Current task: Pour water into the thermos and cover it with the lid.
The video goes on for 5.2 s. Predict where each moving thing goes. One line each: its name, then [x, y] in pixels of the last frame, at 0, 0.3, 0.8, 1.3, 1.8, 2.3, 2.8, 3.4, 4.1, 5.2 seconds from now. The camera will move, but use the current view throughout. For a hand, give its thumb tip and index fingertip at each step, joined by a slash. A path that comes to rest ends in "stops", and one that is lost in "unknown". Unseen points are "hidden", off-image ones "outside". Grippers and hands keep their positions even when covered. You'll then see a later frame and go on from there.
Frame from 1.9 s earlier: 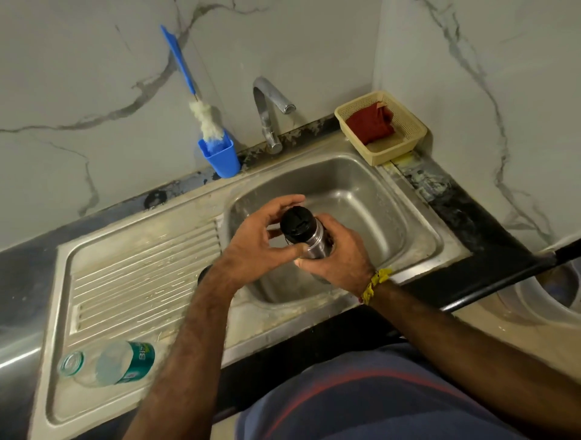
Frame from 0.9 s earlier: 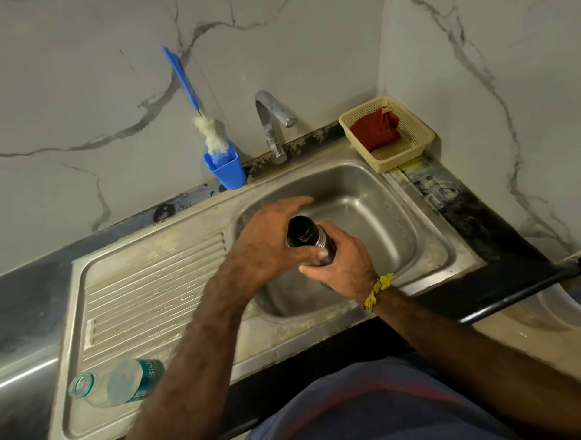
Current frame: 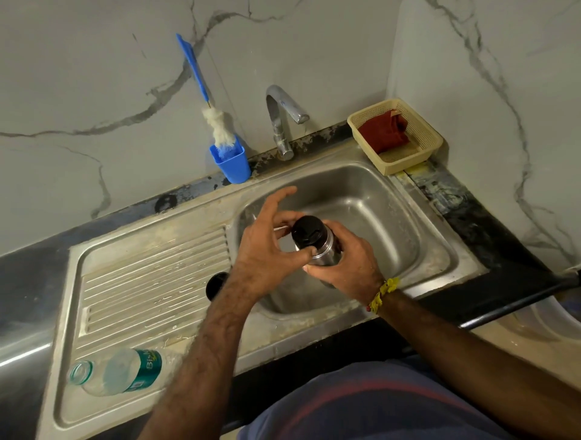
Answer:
stainless steel thermos: [325, 252] [326, 257] [320, 261] [313, 262] [319, 256] [317, 254] [321, 254] [318, 262] [314, 259] [273, 244]
steel thermos cup lid with black interior: [217, 287] [217, 287] [226, 270] [232, 258] [259, 212] [296, 228] [307, 236] [302, 245] [295, 241] [254, 217]
left hand: [318, 255]/[296, 191] [329, 253]/[297, 190] [279, 263]/[240, 209] [260, 262]/[237, 248] [269, 213]/[246, 198] [315, 246]/[292, 207] [316, 261]/[325, 211] [319, 239]/[293, 231] [312, 247]/[292, 215] [241, 287]/[190, 267]
right hand: [305, 266]/[314, 226] [305, 269]/[308, 229] [305, 273]/[308, 229] [297, 273]/[301, 229] [302, 266]/[309, 224] [299, 267]/[306, 227] [301, 270]/[306, 228] [300, 276]/[307, 234] [296, 273]/[301, 237] [259, 254]/[267, 221]

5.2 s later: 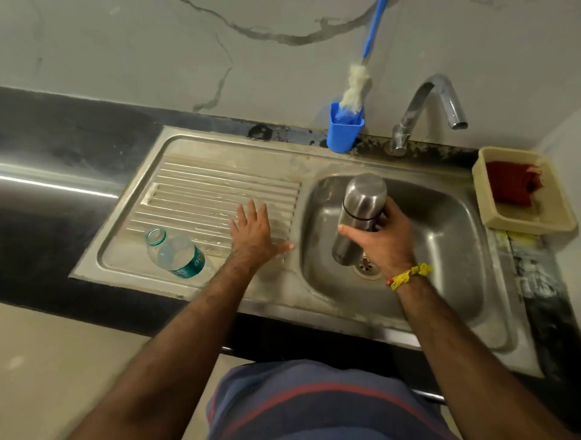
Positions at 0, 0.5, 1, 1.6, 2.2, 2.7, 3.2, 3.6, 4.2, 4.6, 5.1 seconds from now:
stainless steel thermos: [355, 227] [312, 176] [267, 138] [250, 125] stops
steel thermos cup lid with black interior: [366, 194] [319, 144] [266, 102] [244, 93] stops
clear plastic bottle with teal label: [178, 254] [178, 254] [178, 254] [178, 254] [178, 254] [178, 254] [182, 250] [250, 232] [296, 237] [305, 221] [311, 188]
teal bottle cap: [231, 285] [231, 285] [231, 285] [231, 285] [231, 285] [231, 285] [245, 275] [251, 195] [315, 208] [327, 195] [328, 154]
left hand: [294, 245]/[259, 201] [291, 249]/[256, 210] [291, 249]/[258, 209] [291, 249]/[259, 210] [288, 245]/[256, 203] [219, 273]/[208, 283] [210, 251]/[170, 238] [270, 250]/[246, 222] [302, 266]/[299, 229] [311, 249]/[305, 210] [324, 208]/[305, 170]
right hand: [337, 228]/[360, 203] [294, 181]/[317, 155] [249, 139]/[270, 119] [231, 128]/[252, 109] [242, 136]/[269, 110] [235, 277]/[235, 261] [244, 279]/[242, 269] [255, 198]/[263, 190] [304, 214]/[305, 201] [313, 195]/[324, 189] [309, 146]/[326, 153]

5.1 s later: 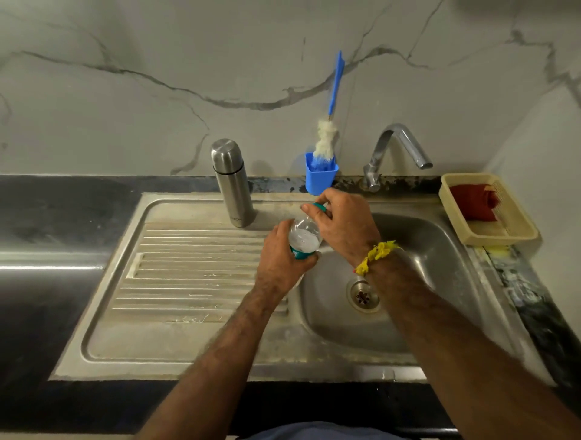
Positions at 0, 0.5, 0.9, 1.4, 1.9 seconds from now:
clear plastic bottle with teal label: [304, 238] [278, 187] [275, 183] stops
teal bottle cap: [320, 208] [278, 163] [276, 155] [273, 159] [272, 159]
left hand: [321, 255]/[295, 221] [294, 196]/[267, 177] [294, 189]/[266, 172] [290, 192]/[260, 177] [288, 196]/[260, 179]
right hand: [301, 203]/[317, 206] [315, 196]/[319, 188] [326, 208]/[327, 203] [326, 211]/[329, 205] [325, 218]/[330, 210]

